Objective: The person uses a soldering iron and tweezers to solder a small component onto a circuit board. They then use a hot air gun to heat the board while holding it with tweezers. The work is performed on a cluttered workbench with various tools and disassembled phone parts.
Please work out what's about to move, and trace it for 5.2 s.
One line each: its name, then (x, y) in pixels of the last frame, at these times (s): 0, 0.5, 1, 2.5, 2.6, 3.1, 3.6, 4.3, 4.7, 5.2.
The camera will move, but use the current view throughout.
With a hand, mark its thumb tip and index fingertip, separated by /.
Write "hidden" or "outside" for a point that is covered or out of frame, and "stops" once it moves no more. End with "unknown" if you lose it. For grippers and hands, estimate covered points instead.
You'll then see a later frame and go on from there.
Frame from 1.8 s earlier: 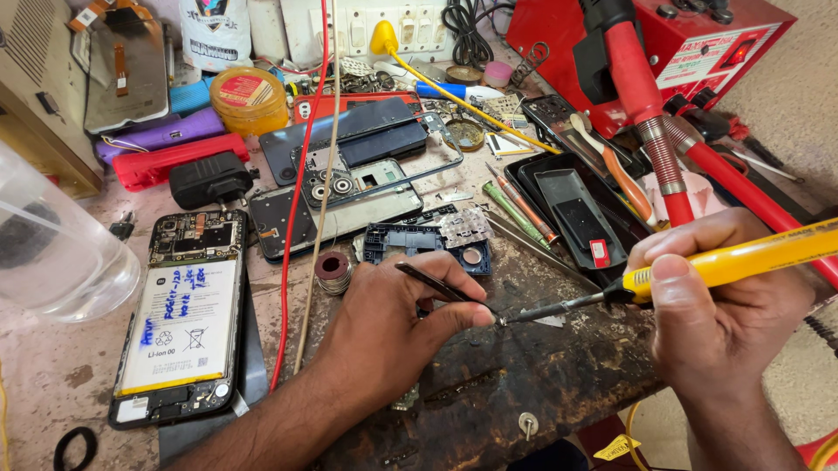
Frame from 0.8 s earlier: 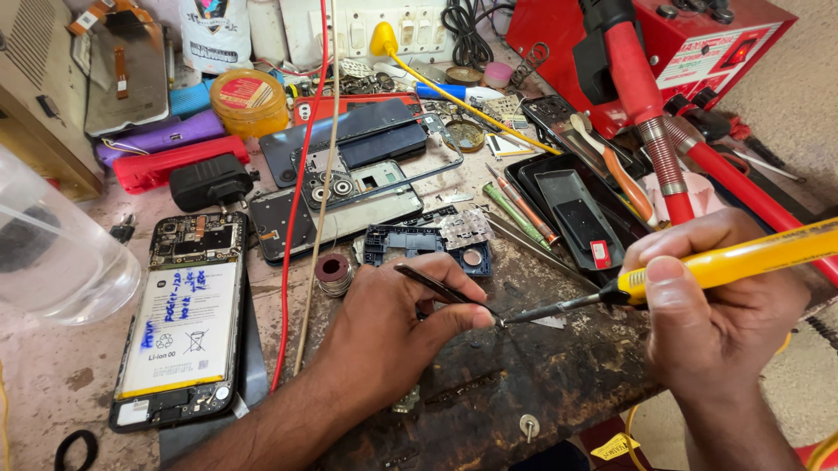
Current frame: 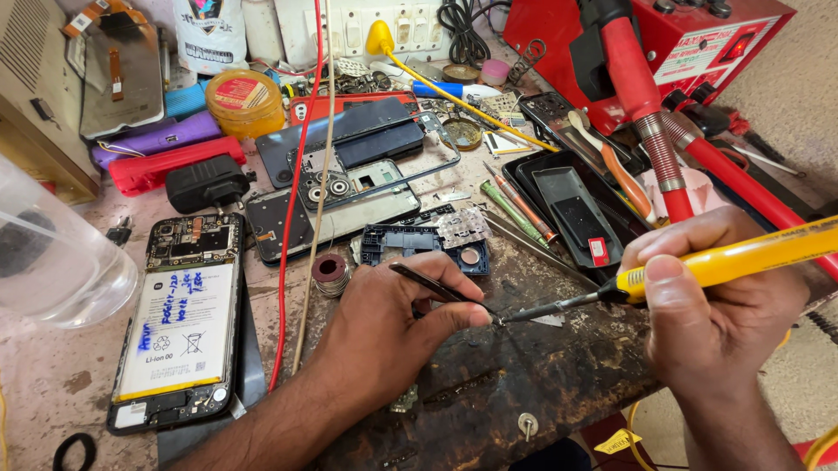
yellow soldering iron: (710, 267) (710, 265) (713, 264) (823, 175) outside outside (564, 19) (562, 40) stops
black tweezers: (439, 289) (438, 290) (438, 289) (442, 294) (441, 291) (444, 298) (438, 287) (448, 317) (448, 326) (435, 299)
left hand: (482, 319)/(468, 307) (482, 319)/(468, 307) (481, 319)/(468, 308) (481, 319)/(468, 305) (481, 318)/(466, 305) (477, 319)/(465, 301) (475, 314)/(460, 297) (479, 341)/(470, 313) (482, 344)/(473, 320) (473, 322)/(473, 308)
right hand: (662, 255)/(657, 261) (668, 249)/(662, 253) (670, 249)/(664, 254) (827, 158)/(799, 169) outside outside (525, 64)/(545, 42) (532, 333)/(527, 314) (535, 322)/(538, 311) (520, 335)/(519, 311)

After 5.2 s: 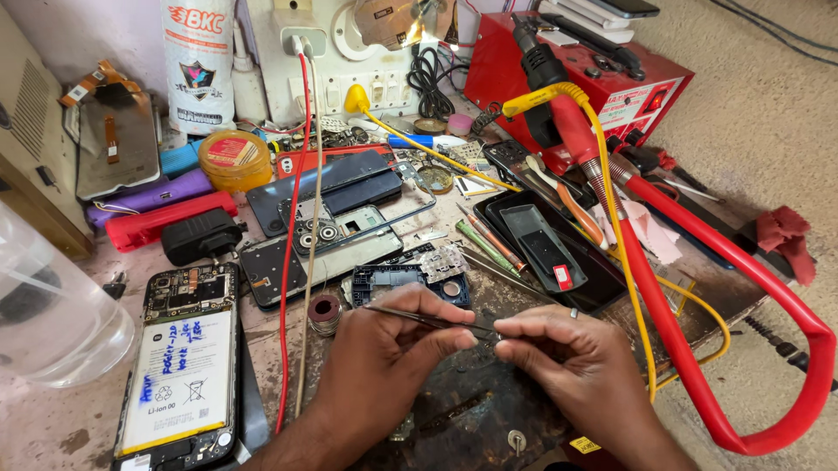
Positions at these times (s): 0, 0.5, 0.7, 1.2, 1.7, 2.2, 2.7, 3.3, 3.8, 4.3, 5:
black tweezers: (429, 321) (403, 300) (369, 287) (426, 316) (433, 345) (435, 347) (417, 316) (396, 315) (401, 324) (401, 323) (414, 321)
tiny metal component: (498, 336) (476, 336) (473, 338) (487, 323) (486, 337) (490, 353) (501, 349) (479, 330) (486, 337) (489, 338) hidden
half razor blade: hidden hidden hidden hidden hidden hidden hidden (509, 326) (492, 343) (498, 344) (473, 337)
left hand: (464, 338)/(463, 326) (441, 306)/(432, 303) (404, 280)/(414, 278) (468, 336)/(472, 330) (478, 354)/(475, 326) (485, 363)/(468, 333) (489, 351)/(488, 341) (465, 335)/(476, 318) (469, 341)/(473, 302) (471, 343)/(477, 310) (457, 335)/(464, 328)
right hand: (505, 350)/(502, 328) (519, 337)/(511, 321) (486, 343)/(485, 327) (498, 325)/(483, 320) (506, 336)/(486, 334) (510, 352)/(493, 352) (513, 356)/(508, 340) (520, 341)/(532, 280) (508, 344)/(500, 304) (518, 342)/(504, 318) (494, 330)/(482, 318)

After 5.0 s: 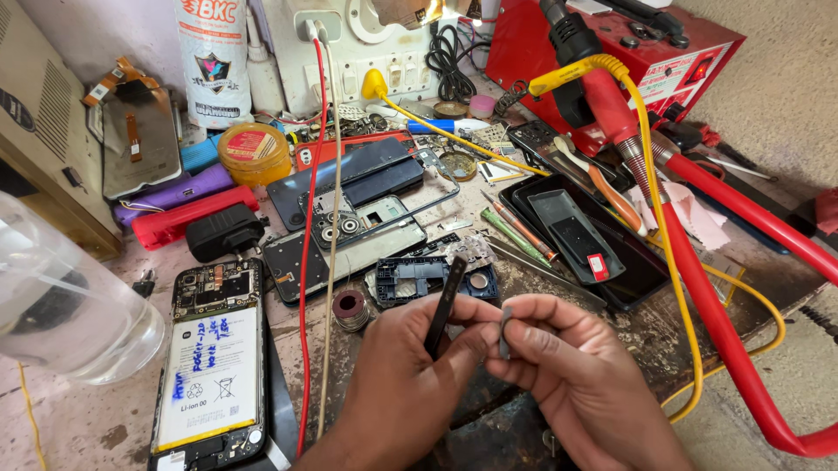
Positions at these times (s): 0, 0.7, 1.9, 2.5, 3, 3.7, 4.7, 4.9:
black tweezers: (441, 318) (432, 306) (405, 299) (411, 308) (411, 315) (403, 306) (410, 321) (412, 322)
half razor blade: (504, 334) (531, 318) (508, 334) (507, 336) (510, 342) (515, 345) (508, 353) (508, 354)
left hand: (487, 333)/(494, 325) (493, 316)/(492, 310) (493, 324)/(471, 264) (484, 327)/(481, 284) (490, 331)/(490, 288) (484, 321)/(482, 280) (487, 320)/(483, 287) (488, 320)/(482, 290)
right hand: (527, 326)/(513, 313) (560, 317)/(548, 309) (515, 345)/(514, 306) (521, 339)/(514, 307) (530, 339)/(514, 321) (536, 337)/(521, 317) (523, 342)/(516, 320) (525, 343)/(517, 320)

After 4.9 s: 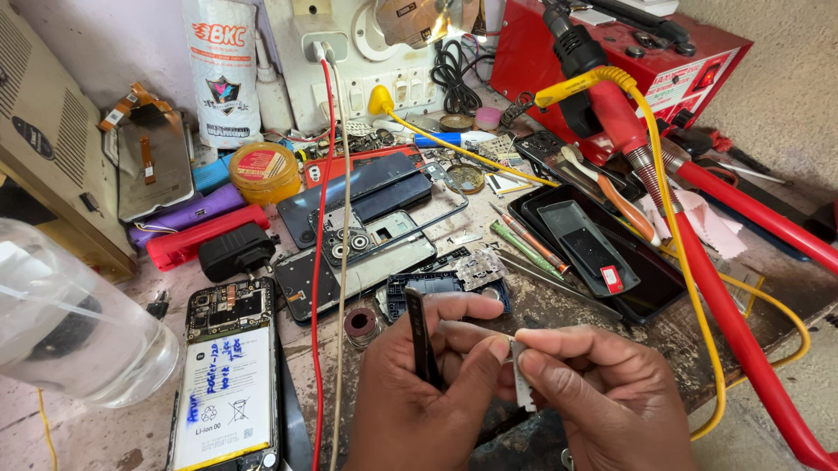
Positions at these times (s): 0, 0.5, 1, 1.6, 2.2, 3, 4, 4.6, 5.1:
black tweezers: (422, 345) (428, 352) (430, 356) (436, 371) (431, 364) (439, 372) (430, 363) (437, 367) (429, 357)
half razor blade: (521, 375) (525, 378) (531, 382) (538, 386) (530, 385) stops
left hand: (500, 343)/(492, 311) (501, 348)/(489, 311) (508, 350)/(494, 323) (514, 349)/(503, 337) (506, 349)/(495, 337) (512, 346)/(501, 342) (508, 349)/(496, 339) (508, 348)/(500, 344) (510, 354)/(495, 336)
right hand: (538, 363)/(529, 339) (542, 368)/(532, 344) (547, 370)/(533, 348) (556, 370)/(540, 348) (542, 375)/(537, 351) stops

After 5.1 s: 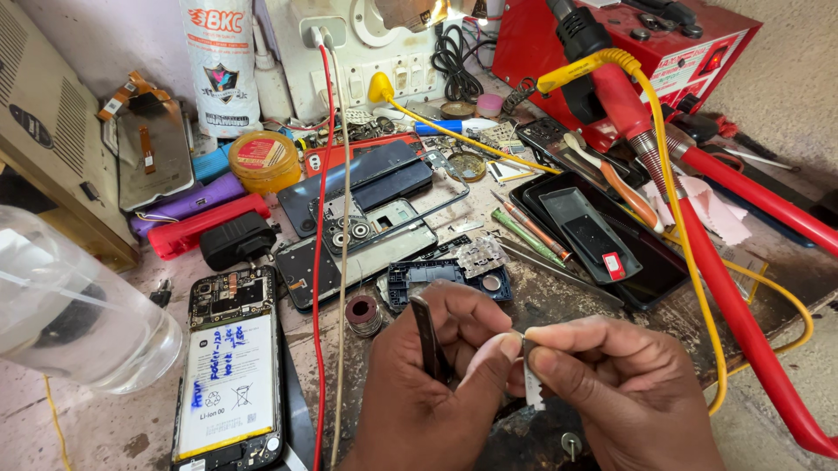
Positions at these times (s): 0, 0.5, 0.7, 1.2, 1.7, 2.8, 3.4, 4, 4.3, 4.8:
black tweezers: (429, 344) (435, 347) (422, 328) (422, 305) (430, 312) (446, 338) (459, 334) stops
tiny metal component: hidden hidden (522, 334) (525, 337) (531, 350) (547, 361) (543, 354) stops
half razor blade: (532, 374) (527, 372) (546, 367) (540, 355) (533, 339) stops
left hand: (512, 342)/(497, 323) (511, 340)/(498, 327) (504, 338)/(489, 303) (505, 336)/(500, 292) (514, 345)/(509, 291) (531, 363)/(519, 302) (530, 363)/(533, 314) (533, 366)/(532, 329) (535, 370)/(528, 335) (532, 365)/(524, 333)
right hand: (547, 362)/(536, 338) (545, 362)/(536, 340) (566, 343)/(548, 324) (543, 334)/(534, 309) (568, 370)/(566, 328) (566, 385)/(554, 356) (563, 376)/(559, 352) (559, 378)/(557, 356) stops

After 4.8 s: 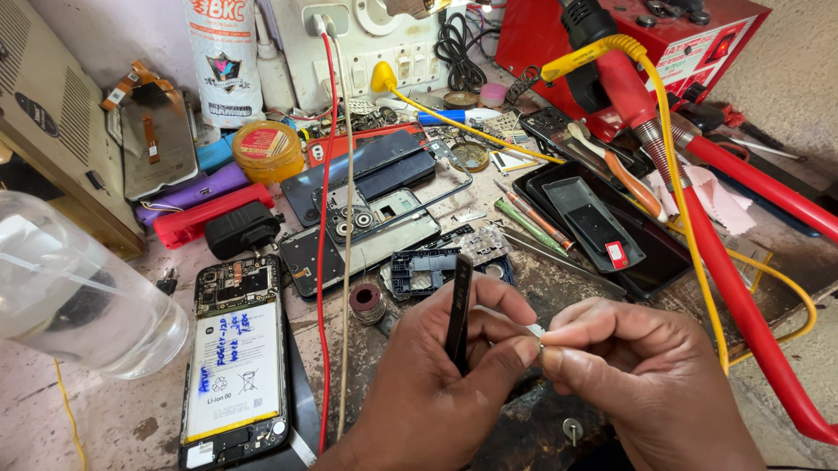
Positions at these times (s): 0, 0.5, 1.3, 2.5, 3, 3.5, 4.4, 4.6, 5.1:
black tweezers: (458, 318) (447, 304) (445, 306) (446, 307) (446, 310) (442, 305) (453, 333) stops
left hand: (533, 352)/(525, 321) (528, 348)/(517, 305) (529, 345)/(520, 305) (532, 345)/(521, 308) (537, 344)/(520, 311) (532, 344)/(516, 305) (537, 350)/(517, 302) (535, 351)/(517, 303) (528, 353)/(513, 308)

